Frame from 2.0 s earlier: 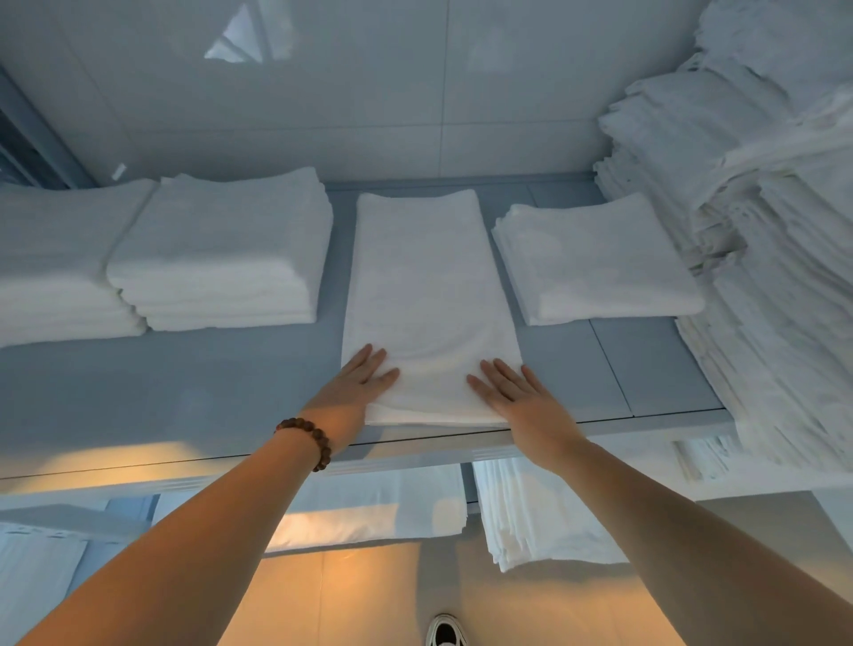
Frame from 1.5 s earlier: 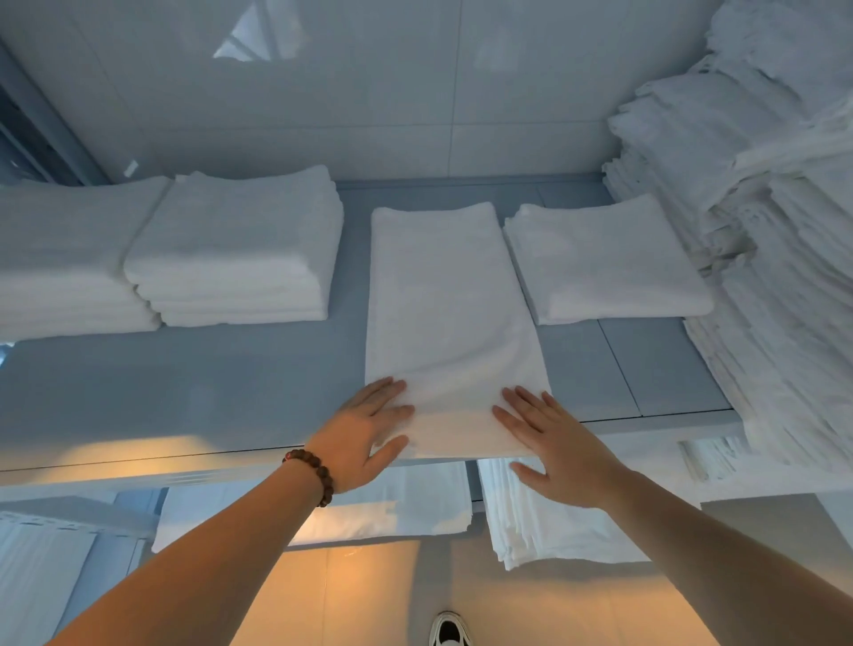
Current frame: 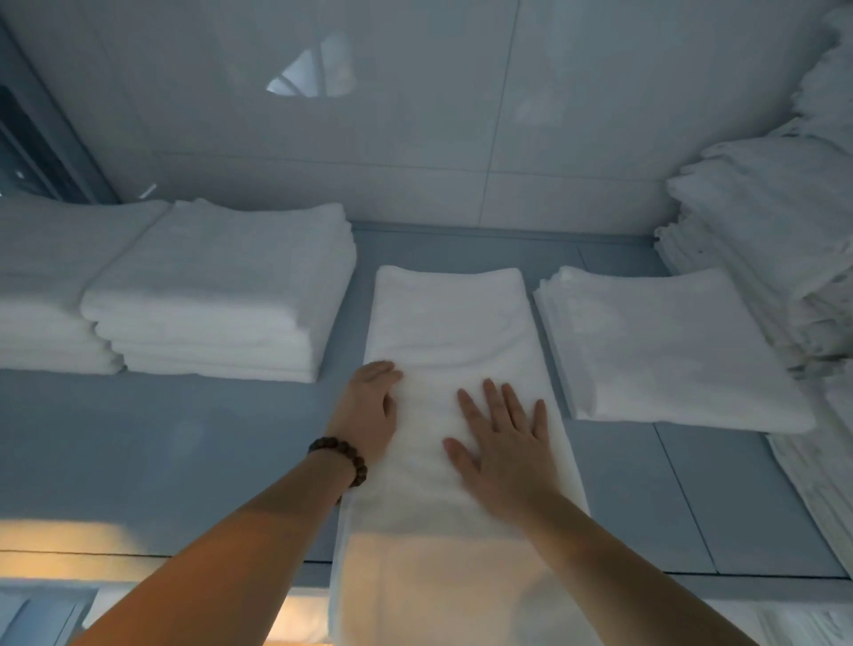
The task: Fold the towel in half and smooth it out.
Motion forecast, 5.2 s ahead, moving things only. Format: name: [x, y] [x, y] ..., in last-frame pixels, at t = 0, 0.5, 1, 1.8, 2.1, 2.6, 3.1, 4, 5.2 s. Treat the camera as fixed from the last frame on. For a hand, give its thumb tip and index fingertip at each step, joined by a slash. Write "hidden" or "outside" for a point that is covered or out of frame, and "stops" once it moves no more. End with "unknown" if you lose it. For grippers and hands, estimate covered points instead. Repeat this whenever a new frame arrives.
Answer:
white towel: [456, 433] [455, 408] [450, 384] [449, 394] [453, 425] [443, 400] [444, 380] [446, 422] outside
left hand: [385, 391]/[397, 372] [387, 337]/[403, 328] [399, 304]/[406, 293] [443, 347]/[440, 315] [410, 415]/[414, 370] [442, 452]/[444, 406] [400, 460]/[405, 411] [350, 581]/[413, 510] outside
right hand: [450, 437]/[462, 387] [453, 372]/[461, 333] [448, 331]/[454, 300] [451, 339]/[456, 310] [460, 429]/[471, 385] [454, 454]/[463, 406] [484, 463]/[496, 413] [540, 589]/[478, 518] outside

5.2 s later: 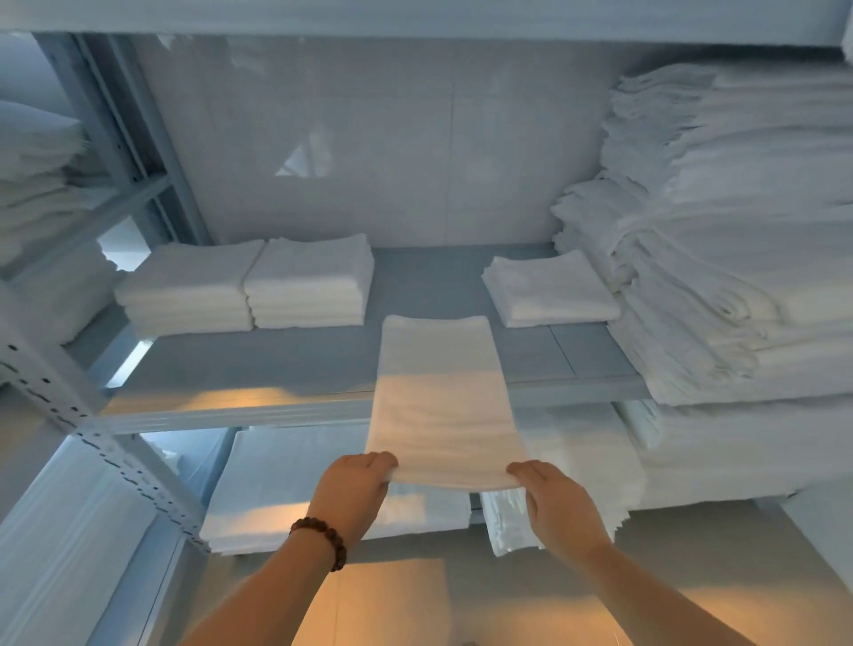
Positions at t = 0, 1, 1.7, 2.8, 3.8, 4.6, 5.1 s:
white towel: [443, 400] [444, 374] [436, 400] [443, 380] [439, 358] [438, 354] [439, 348]
left hand: [379, 490]/[392, 474] [380, 335]/[388, 323] [387, 366]/[392, 364] [436, 343]/[432, 325] [431, 308]/[425, 294] [433, 343]/[427, 324] [429, 313]/[422, 298]
right hand: [534, 491]/[507, 464] [505, 346]/[503, 333] [488, 366]/[488, 365] [476, 313]/[470, 305] [437, 309]/[438, 295] [445, 340]/[449, 321] [440, 310]/[444, 295]

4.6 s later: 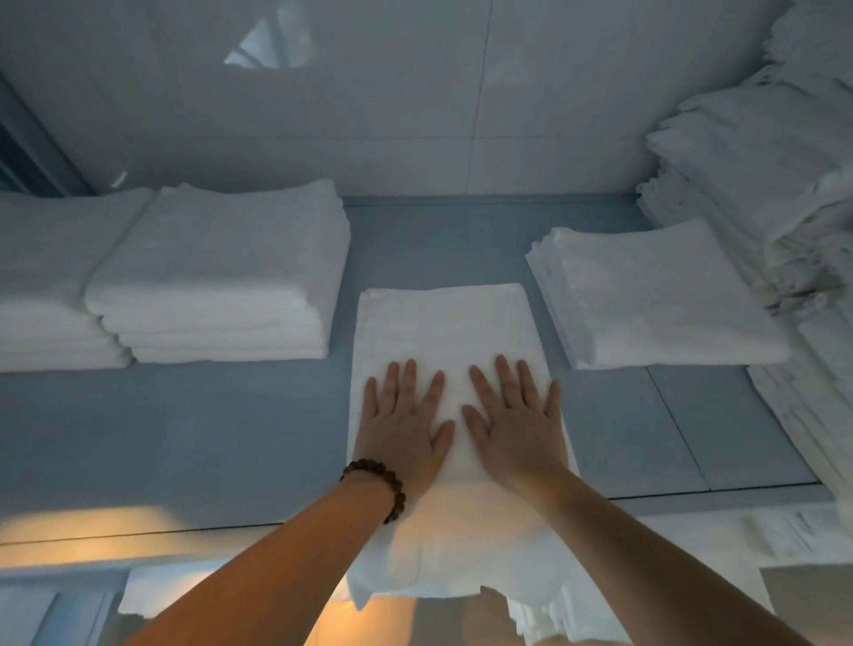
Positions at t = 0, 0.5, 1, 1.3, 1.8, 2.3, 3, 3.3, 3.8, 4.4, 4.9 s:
white towel: [457, 433] [456, 399] [452, 392] [452, 392] [458, 369] [457, 365] [460, 365] [461, 364] [465, 366] [468, 369] [465, 377]
left hand: [450, 417]/[438, 368] [441, 339]/[430, 305] [409, 400]/[397, 357] [442, 450]/[434, 401] [431, 411]/[420, 368] [420, 483]/[409, 425] [390, 507]/[405, 453] [390, 505]/[406, 462] [385, 506]/[413, 447] [384, 509]/[434, 454] [432, 572]/[430, 514]
right hand: [471, 405]/[478, 362] [460, 331]/[467, 300] [489, 396]/[495, 357] [459, 437]/[466, 392] [467, 409]/[477, 369] [499, 470]/[500, 418] [574, 515]/[548, 469] [605, 527]/[553, 469] [598, 532]/[550, 472] [620, 535]/[546, 477] [566, 527]/[532, 466]

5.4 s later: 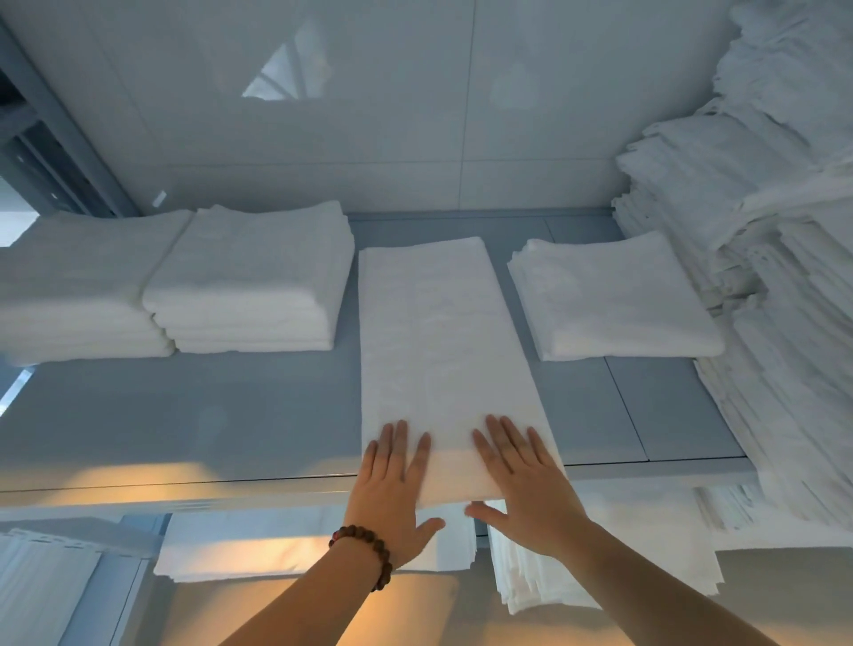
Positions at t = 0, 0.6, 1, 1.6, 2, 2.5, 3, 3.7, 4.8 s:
white towel: [443, 362] [446, 377] [454, 409] outside [428, 557] [438, 446] [440, 448] [437, 454] [431, 383]
left hand: [445, 501]/[423, 430] [407, 496]/[417, 445] [371, 561]/[413, 513] outside [311, 497]/[327, 468] [369, 365]/[375, 361] [374, 371]/[384, 348] [407, 389]/[391, 371] [430, 351]/[422, 320]
right hand: [469, 497]/[477, 429] [549, 488]/[494, 448] [586, 524]/[523, 476] outside [571, 492]/[568, 474] [499, 363]/[502, 363] [494, 373]/[494, 359] [474, 384]/[484, 366] [442, 350]/[444, 322]

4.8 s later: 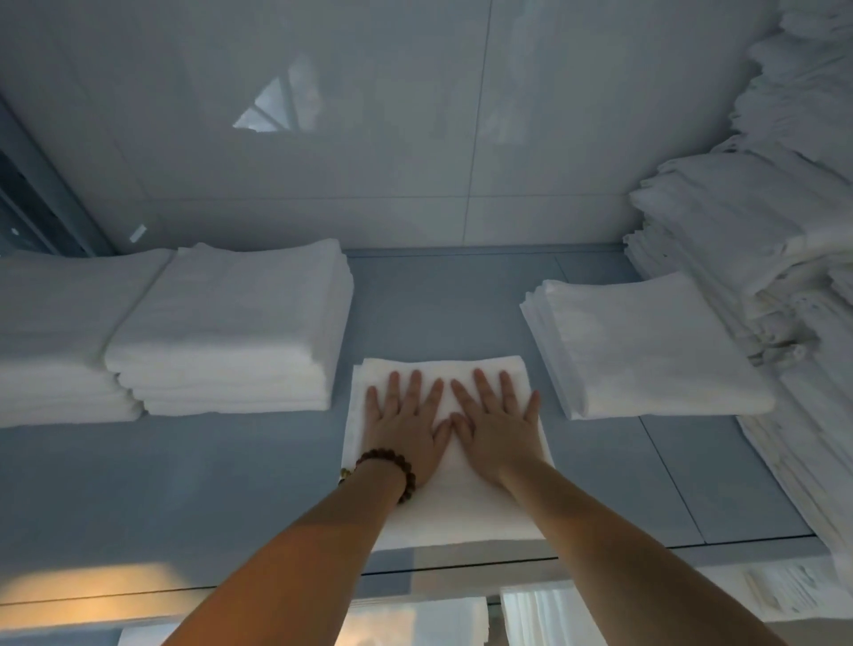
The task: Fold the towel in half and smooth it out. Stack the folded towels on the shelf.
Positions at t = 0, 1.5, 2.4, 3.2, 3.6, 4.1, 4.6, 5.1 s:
white towel: [446, 450] [443, 458] [460, 413] [331, 314] [167, 280] [118, 245] [128, 303] [99, 311]
left hand: [445, 413]/[434, 374] [389, 476]/[399, 454] [373, 431]/[383, 375] [127, 363]/[146, 286] outside outside outside outside
right hand: [458, 411]/[459, 376] [511, 466]/[517, 425] [557, 420]/[543, 383] [391, 325]/[373, 282] [133, 278]/[122, 235] [70, 227]/[66, 198] [95, 270]/[95, 258] [42, 308]/[78, 278]

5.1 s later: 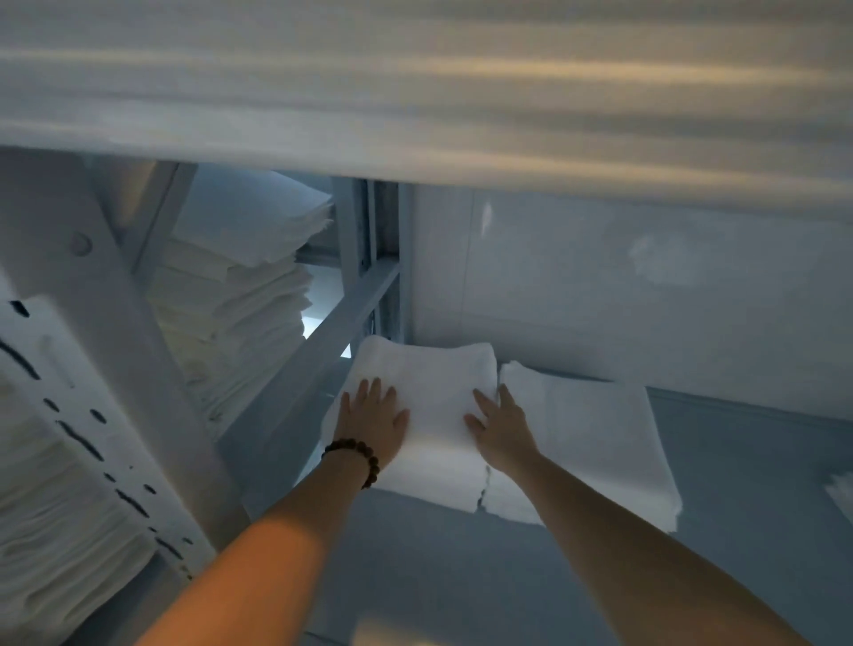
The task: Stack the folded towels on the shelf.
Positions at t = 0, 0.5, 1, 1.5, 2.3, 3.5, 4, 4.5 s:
folded white towel: [842, 494] [842, 494] [842, 494] [842, 494] [842, 556] [760, 611] [679, 613] [679, 634]
left hand: [401, 405]/[391, 384] [475, 471]/[462, 427] [623, 532]/[591, 479] outside outside outside outside/[752, 635] outside/[744, 639]
right hand: [466, 411]/[475, 387] [546, 476]/[560, 438] [711, 553]/[711, 515] outside outside outside outside outside

